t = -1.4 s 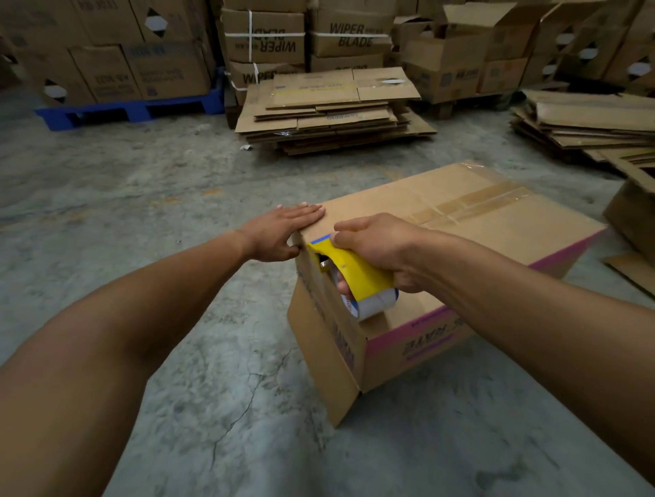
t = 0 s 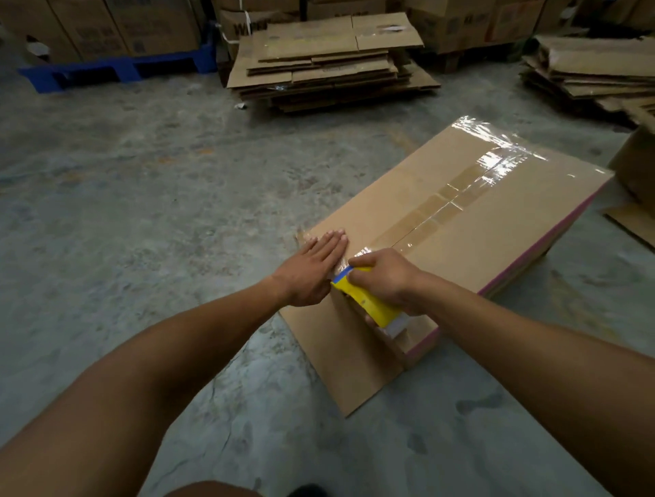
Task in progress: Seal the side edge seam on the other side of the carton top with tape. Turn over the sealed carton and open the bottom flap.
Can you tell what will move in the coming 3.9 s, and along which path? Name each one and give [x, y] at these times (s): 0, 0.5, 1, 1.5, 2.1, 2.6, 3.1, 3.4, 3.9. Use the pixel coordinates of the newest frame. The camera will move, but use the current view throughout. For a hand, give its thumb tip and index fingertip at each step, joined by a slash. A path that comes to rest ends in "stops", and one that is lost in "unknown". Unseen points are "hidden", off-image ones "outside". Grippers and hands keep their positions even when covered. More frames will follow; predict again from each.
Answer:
brown carton with pink stripe: [461, 225] [452, 241] [454, 231] [453, 234] [464, 234] [440, 235] [389, 241] [384, 242] [376, 260]
yellow and blue tape dispenser: [370, 301] [406, 329] [410, 289] [478, 333] [457, 403] [426, 394] [428, 402] stops
left hand: [330, 283]/[342, 238] [353, 289]/[354, 239] [374, 267]/[385, 242] [373, 262]/[386, 236] [423, 289]/[427, 257] [374, 290]/[388, 264] [286, 254]/[275, 233] [290, 243]/[274, 222] [284, 224]/[266, 211]
right hand: [349, 272]/[345, 261] [387, 303]/[380, 287] [399, 259]/[392, 250] [460, 300]/[447, 287] [451, 377]/[441, 361] [413, 408]/[375, 379] [422, 238]/[418, 219] [439, 235]/[461, 220] [450, 221]/[473, 206]

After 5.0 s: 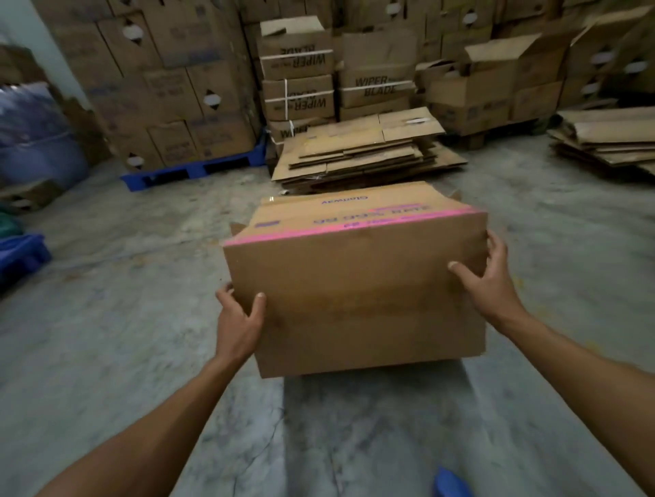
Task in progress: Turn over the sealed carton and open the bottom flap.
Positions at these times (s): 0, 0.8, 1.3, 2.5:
brown carton with pink stripe: [358, 282] [360, 298] [328, 242] [330, 308]
left hand: [263, 294]/[236, 282] [265, 267]/[240, 265] [240, 281]/[210, 259] [257, 367]/[218, 356]
right hand: [448, 262]/[485, 230] [442, 250]/[469, 233] [421, 253]/[449, 214] [408, 339]/[420, 314]

